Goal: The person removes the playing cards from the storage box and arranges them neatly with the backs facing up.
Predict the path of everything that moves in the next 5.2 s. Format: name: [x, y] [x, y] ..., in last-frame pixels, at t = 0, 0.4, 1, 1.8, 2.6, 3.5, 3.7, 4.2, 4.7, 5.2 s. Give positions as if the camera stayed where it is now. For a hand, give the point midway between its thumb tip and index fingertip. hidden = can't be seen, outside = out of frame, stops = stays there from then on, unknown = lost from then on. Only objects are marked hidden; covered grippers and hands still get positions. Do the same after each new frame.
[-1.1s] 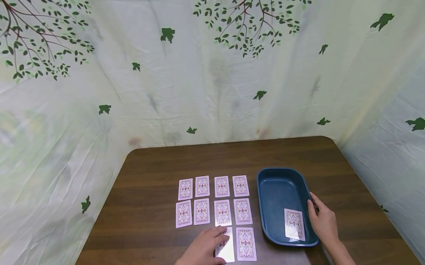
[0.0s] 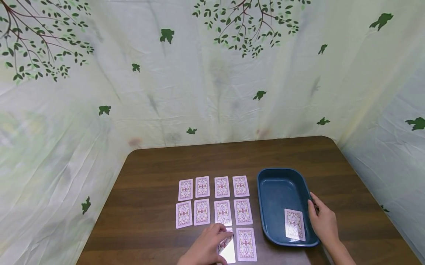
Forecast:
pink patterned playing card: [226, 246] [226, 246] [226, 245] [221, 242] [206, 243] [201, 246] stops
left hand: [225, 248] [226, 247] [227, 249] [220, 249] [207, 248] [202, 251] [201, 251] [210, 243] [252, 228] [278, 226]

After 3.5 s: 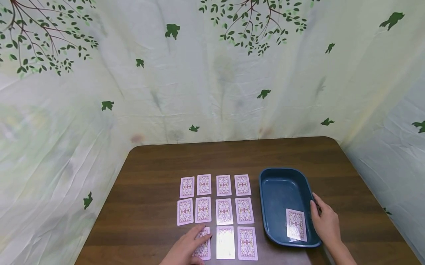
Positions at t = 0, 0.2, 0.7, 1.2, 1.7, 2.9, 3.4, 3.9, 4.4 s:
left hand: [203, 249] [202, 249] [211, 242] [254, 228] [280, 227] [297, 228] [298, 221] [298, 228] [300, 224]

